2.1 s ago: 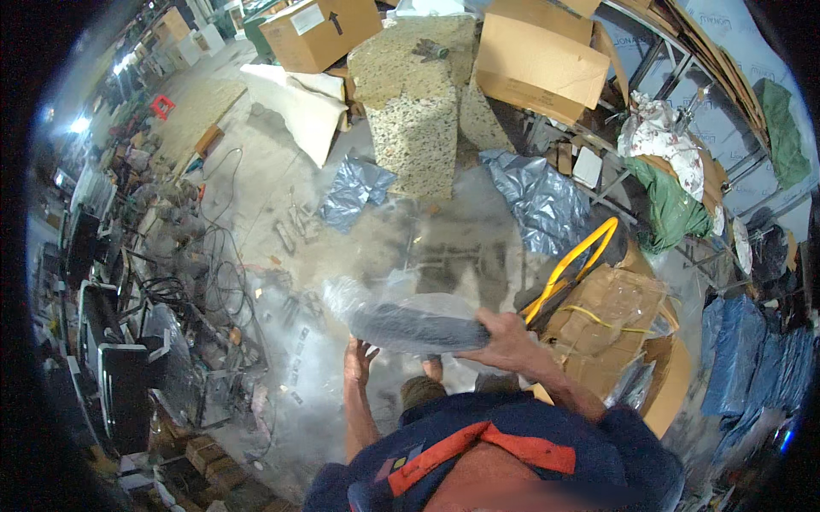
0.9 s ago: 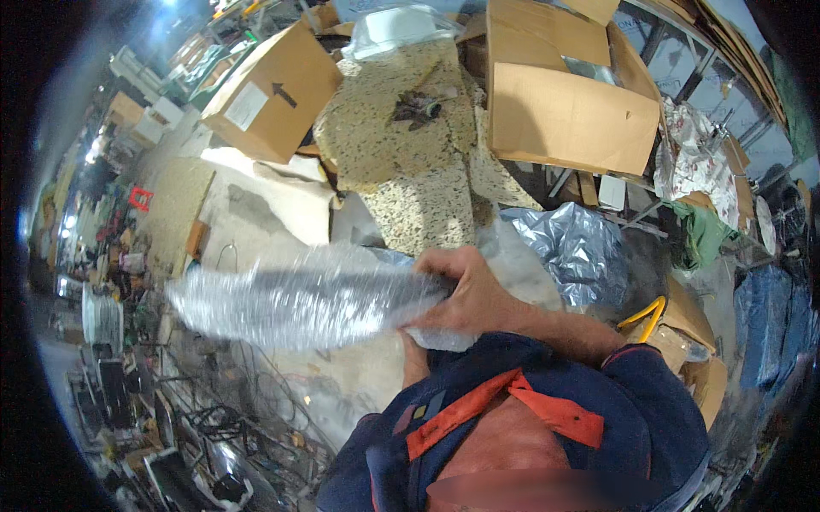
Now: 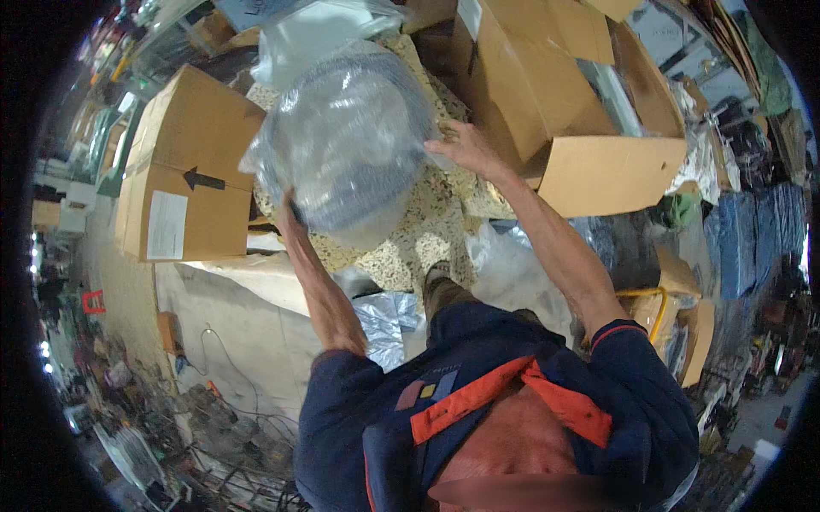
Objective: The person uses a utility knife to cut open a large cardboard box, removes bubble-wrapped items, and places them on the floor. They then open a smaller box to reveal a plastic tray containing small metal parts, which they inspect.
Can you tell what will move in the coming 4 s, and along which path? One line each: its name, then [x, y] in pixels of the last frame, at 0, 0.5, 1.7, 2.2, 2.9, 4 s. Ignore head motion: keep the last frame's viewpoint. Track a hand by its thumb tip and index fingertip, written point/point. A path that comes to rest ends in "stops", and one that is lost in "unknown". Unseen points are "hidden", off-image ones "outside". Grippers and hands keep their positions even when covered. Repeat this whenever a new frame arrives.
dark work gloves: [406, 166] [406, 166] [461, 302] [421, 348] hidden hidden
left hand: [290, 190]/[296, 192] [281, 131]/[271, 141] [442, 308]/[445, 300] [406, 352]/[409, 350] [217, 427]/[215, 424] outside
right hand: [430, 151]/[441, 135] [446, 229]/[448, 202] [471, 295]/[473, 294] [449, 348]/[451, 344] [493, 361]/[498, 358] [514, 483]/[512, 482]

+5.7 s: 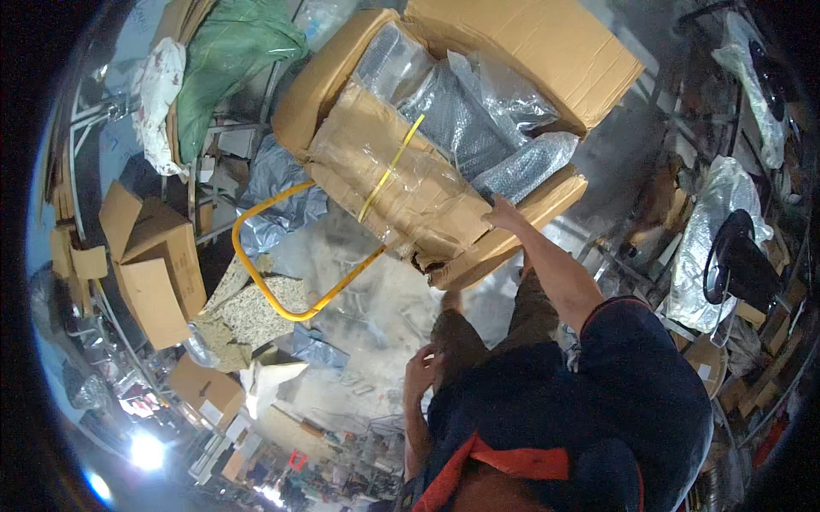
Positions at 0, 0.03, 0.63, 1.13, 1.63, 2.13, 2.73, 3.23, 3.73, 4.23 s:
large cardboard box with yellow strap: [442, 147] [443, 148] [449, 133] [435, 139] [439, 163] [435, 165] [440, 171] [443, 180] [460, 186] [447, 175]
left hand: [435, 352]/[429, 343] [441, 352]/[433, 342] [372, 243]/[357, 228] [348, 269]/[332, 256] [370, 264]/[333, 260] [379, 239]/[357, 236] [370, 221]/[349, 217] [407, 187]/[400, 176] [437, 191]/[434, 192] [433, 198]/[431, 195]
right hand: [485, 218]/[493, 203] [481, 215]/[490, 203] [397, 299]/[396, 280] [438, 216]/[445, 193] [475, 152]/[476, 128] [478, 170]/[475, 156] [484, 178]/[472, 168] [434, 218]/[427, 206] [431, 220]/[428, 210] [438, 212]/[437, 199]

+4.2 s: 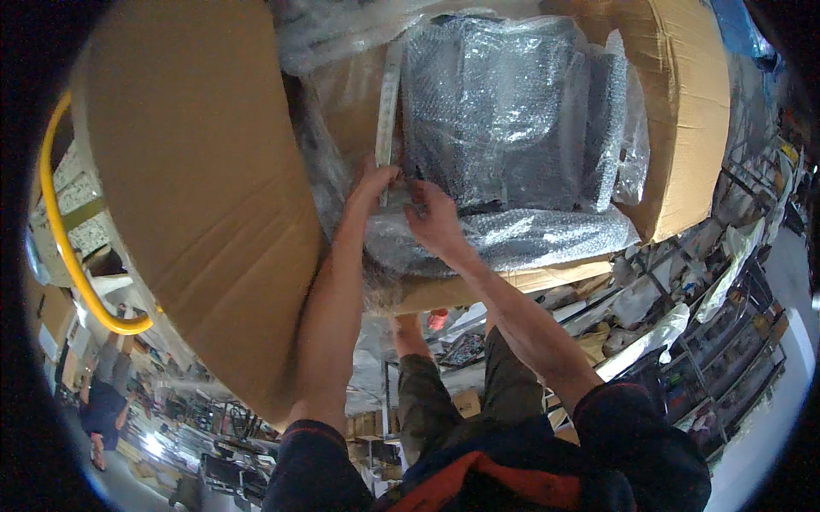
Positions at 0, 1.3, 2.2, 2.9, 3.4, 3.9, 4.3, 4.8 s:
large cardboard box with yellow strap: [442, 154] [357, 375] stops
perforated metal rail: [387, 118] [310, 433] [417, 483] [288, 483] [248, 472] [191, 440] [126, 404] hidden
left hand: [399, 170]/[391, 158] [364, 420]/[370, 415] [415, 462]/[419, 455] [314, 475]/[316, 465] [274, 472]/[275, 467] [211, 439]/[211, 435] [137, 402]/[140, 398] unknown
right hand: [408, 209]/[414, 185] [481, 403]/[477, 372] [513, 305]/[500, 286] [272, 367]/[274, 360] [227, 397]/[229, 392] [155, 376]/[156, 371] [199, 363]/[204, 367] [155, 376]/[157, 368]

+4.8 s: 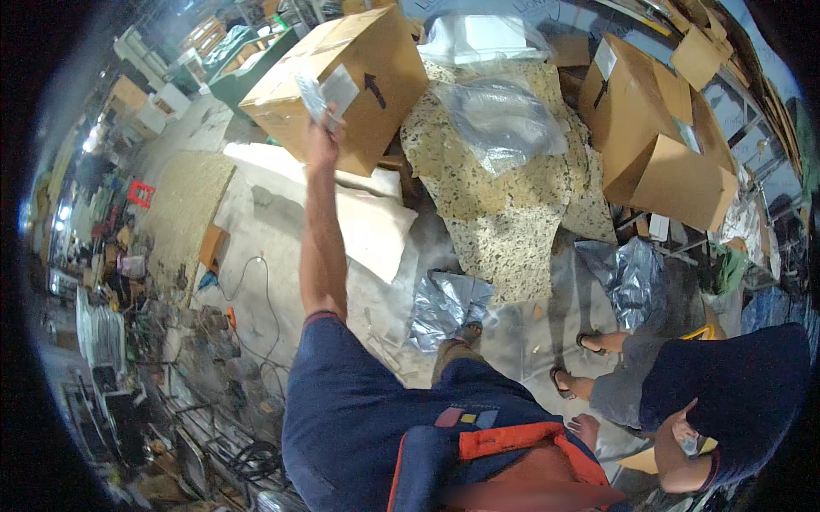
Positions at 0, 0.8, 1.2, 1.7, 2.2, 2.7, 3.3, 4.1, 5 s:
left hand: [325, 114]/[328, 108] [495, 310]/[498, 307] [579, 415]/[583, 410] [518, 414]/[514, 412] [598, 477]/[595, 475] [572, 482]/[565, 483] outside outside outside
right hand: [580, 419]/[579, 416] [516, 462]/[512, 463] [436, 490]/[436, 486] [376, 469]/[377, 465] outside outside outside outside outside

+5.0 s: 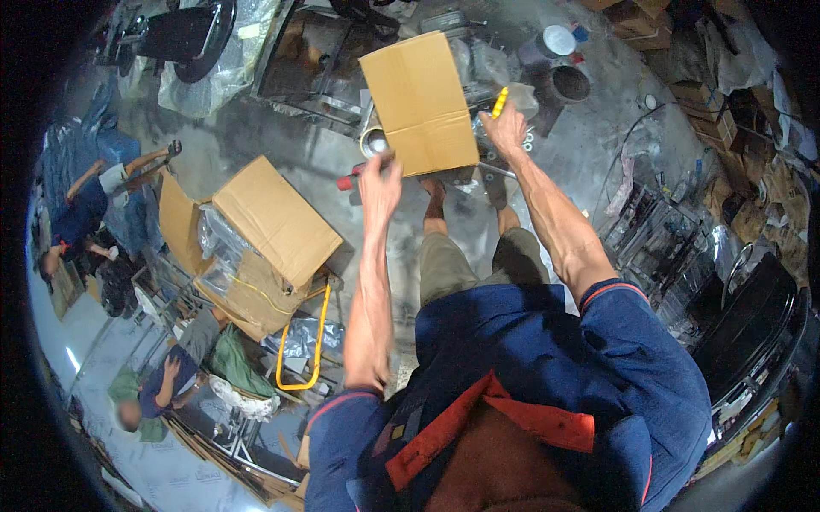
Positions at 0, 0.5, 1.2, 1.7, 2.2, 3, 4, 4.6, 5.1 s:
yellow utility knife: [500, 104] [491, 99] [401, 38] [406, 32] [449, 20] [437, 67] [441, 65] [450, 67] [416, 79]
small cardboard box: [419, 105] [431, 105] [442, 109] [445, 111] [440, 111] [439, 118] stops
left hand: [397, 163]/[390, 154] [394, 71]/[383, 50] [398, 78]/[385, 55] [400, 76]/[387, 60] [396, 73]/[395, 54] [406, 77]/[391, 56] [408, 78]/[402, 70] [416, 78]/[406, 64] [406, 72]/[398, 62]
right hand: [486, 115]/[507, 107] [483, 109]/[496, 106] [417, 32]/[409, 27] [414, 32]/[416, 31] [457, 17]/[455, 18] [435, 82]/[445, 68] [432, 86]/[445, 59] [443, 85]/[455, 64] [426, 105]/[434, 78]

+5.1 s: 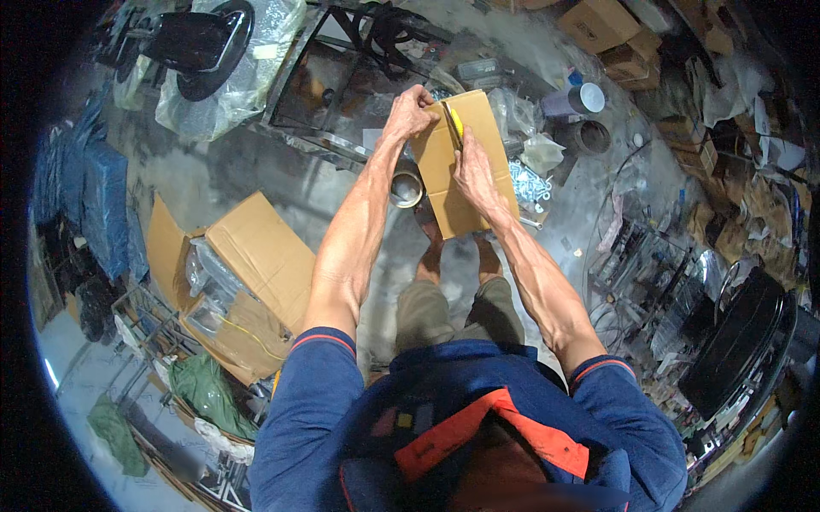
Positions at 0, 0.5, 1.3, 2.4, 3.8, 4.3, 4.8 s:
yellow utility knife: [455, 125] [455, 131] [496, 281] [503, 237] [548, 218] [476, 209] [523, 187]
small cardboard box: [461, 164] [463, 164] [460, 170] [442, 163] [456, 169] [452, 174] [459, 182]
left hand: [438, 116]/[430, 105] [435, 113]/[427, 103] [446, 119]/[430, 105] [408, 105]/[405, 102] [422, 123]/[421, 85] [445, 120]/[412, 111] [404, 143]/[395, 124]
right hand: [461, 153]/[469, 125] [458, 170]/[472, 139] [503, 299]/[509, 280] [512, 255]/[510, 232] [544, 243]/[551, 224] [467, 221]/[493, 208] [512, 200]/[523, 190]

